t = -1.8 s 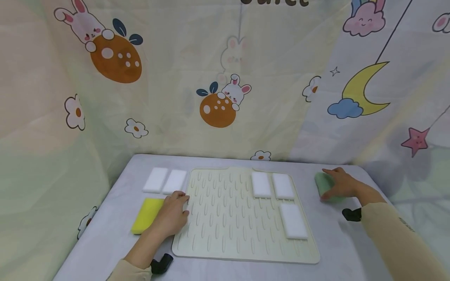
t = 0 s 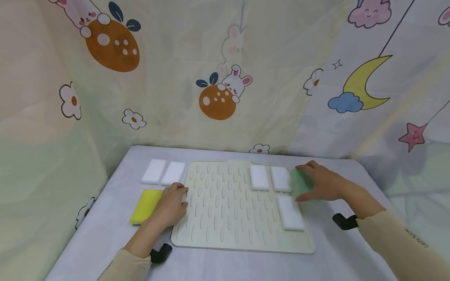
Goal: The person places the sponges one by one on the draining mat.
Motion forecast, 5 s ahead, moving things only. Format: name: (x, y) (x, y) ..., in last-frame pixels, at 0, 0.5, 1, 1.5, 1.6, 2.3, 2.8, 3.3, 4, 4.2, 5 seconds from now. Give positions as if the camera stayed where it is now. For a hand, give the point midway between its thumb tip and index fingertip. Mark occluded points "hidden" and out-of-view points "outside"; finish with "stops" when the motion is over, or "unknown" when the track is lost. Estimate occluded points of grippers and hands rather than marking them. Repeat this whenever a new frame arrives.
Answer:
green sponge: (304, 185) (291, 189) (278, 195) (268, 204) (267, 205) (266, 209) stops
right hand: (298, 184) (287, 189) (274, 195) (263, 204) (262, 204) (259, 208) (258, 208) (259, 209) (258, 209) (259, 208) (268, 188)

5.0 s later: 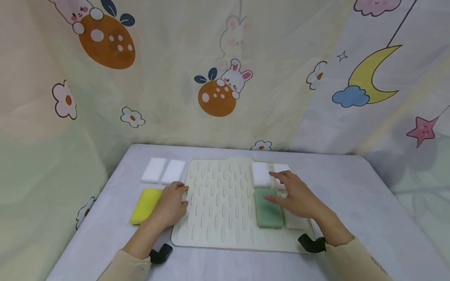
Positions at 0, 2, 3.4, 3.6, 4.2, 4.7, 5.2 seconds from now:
right hand: (270, 186) (301, 185) (299, 192) stops

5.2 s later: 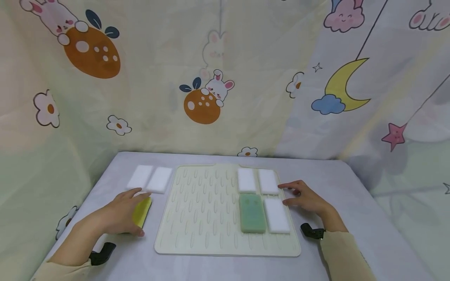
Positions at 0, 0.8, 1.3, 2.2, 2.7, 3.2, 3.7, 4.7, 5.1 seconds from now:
yellow sponge: (135, 215) (135, 215) (135, 214) (136, 213) (141, 209) (148, 204) (157, 200) (181, 190) (193, 187)
left hand: (148, 215) (143, 217) (144, 217) (145, 215) (151, 211) (158, 206) (167, 202) (191, 191) (204, 188)

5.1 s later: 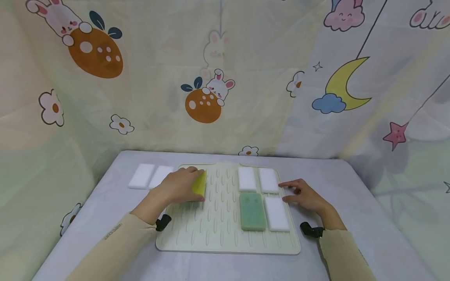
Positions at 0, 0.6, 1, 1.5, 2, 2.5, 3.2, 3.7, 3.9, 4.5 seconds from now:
yellow sponge: (194, 185) (209, 181) (215, 179) (219, 179) stops
left hand: (205, 186) (220, 181) (225, 180) (230, 180) (230, 180) (230, 179) (231, 178) (223, 177) (219, 176) (197, 171)

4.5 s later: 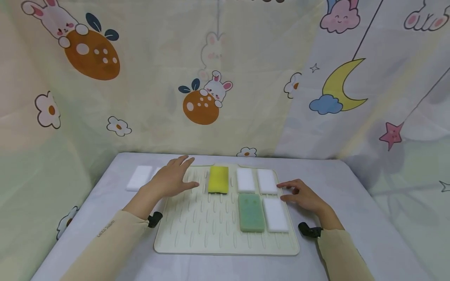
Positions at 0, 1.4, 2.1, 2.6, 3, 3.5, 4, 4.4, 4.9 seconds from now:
left hand: (196, 172) (168, 181) (169, 182) (169, 182) (168, 183) (167, 183) (167, 183) (168, 184) (172, 185)

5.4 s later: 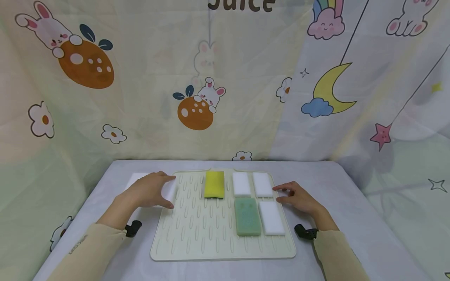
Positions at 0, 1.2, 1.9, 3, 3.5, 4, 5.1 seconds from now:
white sponge: (166, 190) (190, 203) (200, 210) (216, 216) stops
left hand: (174, 194) (200, 206) (210, 212) (226, 219) (226, 217) (226, 218) (208, 206)

